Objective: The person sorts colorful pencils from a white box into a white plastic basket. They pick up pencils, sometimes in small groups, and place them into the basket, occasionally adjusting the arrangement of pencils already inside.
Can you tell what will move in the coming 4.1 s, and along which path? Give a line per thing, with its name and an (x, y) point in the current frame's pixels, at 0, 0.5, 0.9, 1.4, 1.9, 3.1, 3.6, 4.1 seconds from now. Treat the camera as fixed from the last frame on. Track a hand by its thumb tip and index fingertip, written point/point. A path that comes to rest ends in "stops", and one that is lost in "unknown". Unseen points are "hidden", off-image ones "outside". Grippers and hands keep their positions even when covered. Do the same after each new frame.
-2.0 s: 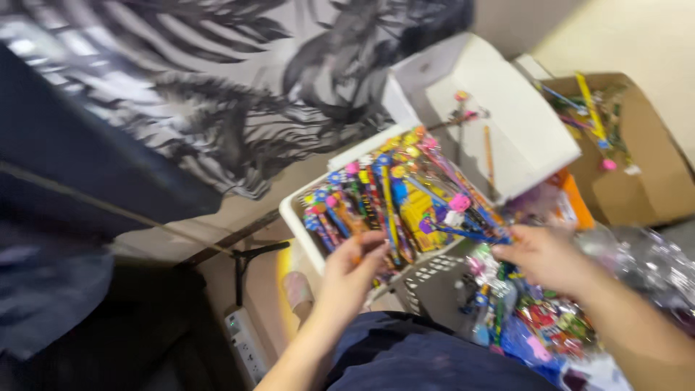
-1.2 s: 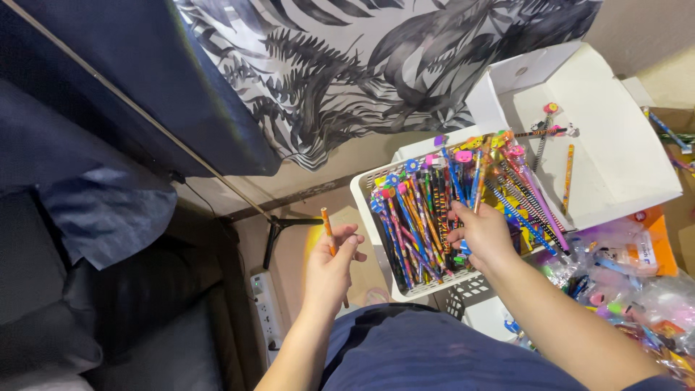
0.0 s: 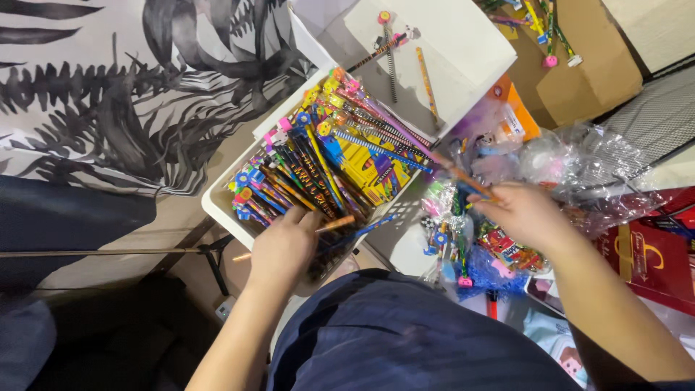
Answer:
orange patterned pencil: (295, 239) (312, 259) (266, 225) (245, 248) (219, 322) hidden hidden (134, 292)
small bunch of blue and orange pencils: (478, 188) (452, 195) (527, 134) (378, 194) (286, 248) hidden hidden hidden
left hand: (316, 241)/(319, 229) (341, 263)/(342, 249) (299, 217)/(296, 220) (284, 248)/(284, 234) (250, 306)/(246, 295) unknown
right hand: (475, 209)/(479, 211) (460, 213)/(459, 204) (521, 156)/(538, 163) (366, 190)/(346, 193) (263, 237)/(251, 243) (425, 96)/(434, 98) (385, 95)/(384, 100) (399, 78)/(396, 72)

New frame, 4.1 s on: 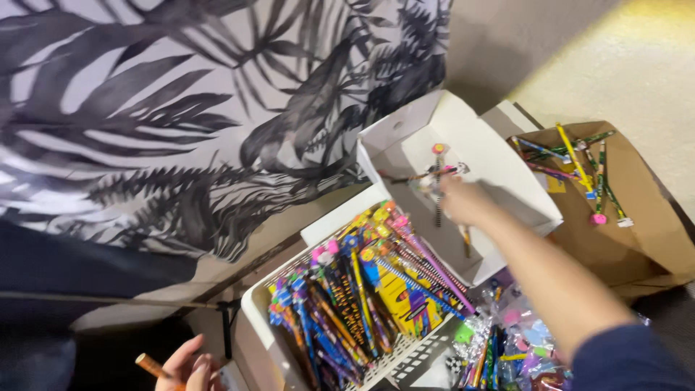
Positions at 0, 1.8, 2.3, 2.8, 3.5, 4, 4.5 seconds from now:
orange patterned pencil: (161, 373) hidden (205, 312) (289, 306) (281, 320) (287, 305) (209, 318)
yellow-orange pencil: (465, 234) (490, 200) hidden hidden (362, 316) (368, 341) (378, 273)
pink eraser topper: (448, 169) (448, 169) (448, 157) (327, 311) (317, 304) (320, 288) hidden
right hand: (446, 208)/(443, 200) (474, 189)/(485, 188) (448, 169)/(453, 163) (335, 332)/(335, 293) (342, 327)/(348, 334) (328, 307)/(327, 321) (354, 260)/(356, 244)

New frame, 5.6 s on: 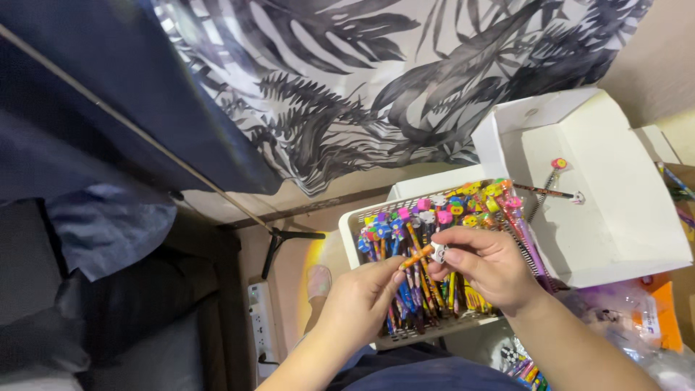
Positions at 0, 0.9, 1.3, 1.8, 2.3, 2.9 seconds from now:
dark pencil with white topper: (546, 192) (546, 192) (533, 187) (580, 186) (577, 195) (524, 223)
striped pencil with round topper: (545, 191) (545, 191) (545, 191) (545, 191) (566, 177) (515, 228)
white and black eraser topper: (438, 253) (398, 237) hidden hidden hidden hidden
left hand: (404, 282)/(414, 267) (398, 267)/(400, 265) (378, 267)/(370, 255) unknown
right hand: (450, 260)/(436, 243) (449, 227)/(444, 193) (563, 189)/(554, 182) (548, 202)/(557, 200) (563, 200)/(567, 179) (524, 260)/(529, 245)

